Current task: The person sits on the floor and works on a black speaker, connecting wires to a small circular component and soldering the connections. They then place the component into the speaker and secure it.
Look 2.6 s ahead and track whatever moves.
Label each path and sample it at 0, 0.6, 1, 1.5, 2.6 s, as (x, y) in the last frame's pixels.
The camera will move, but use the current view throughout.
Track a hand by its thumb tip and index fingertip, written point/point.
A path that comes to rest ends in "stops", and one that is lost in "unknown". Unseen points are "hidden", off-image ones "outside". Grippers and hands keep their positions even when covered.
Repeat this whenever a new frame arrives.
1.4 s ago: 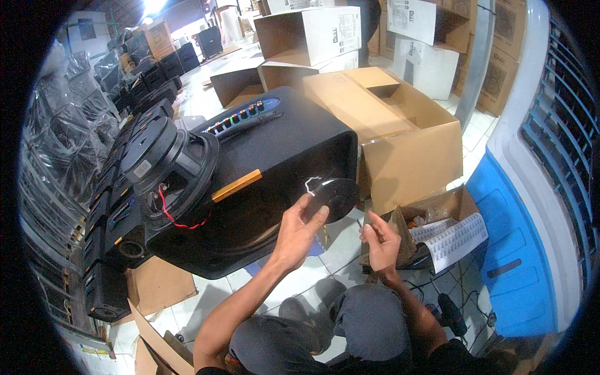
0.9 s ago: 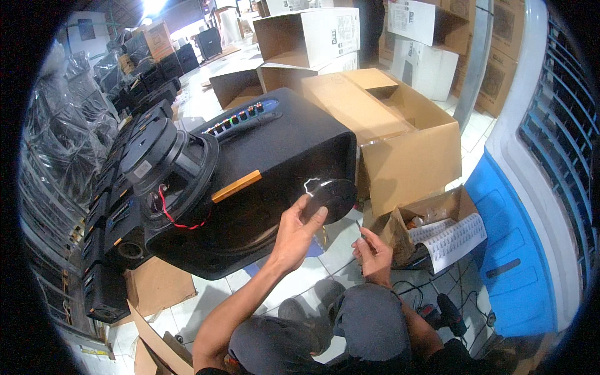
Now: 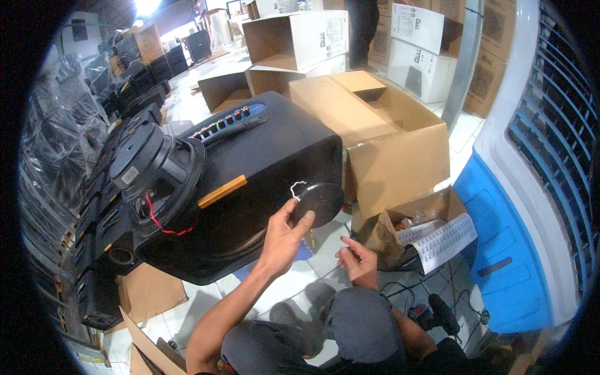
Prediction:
right hand: (342, 250)/(341, 239) (343, 251)/(340, 240) (343, 251)/(340, 240) (351, 238)/(351, 226) (317, 231)/(328, 176)

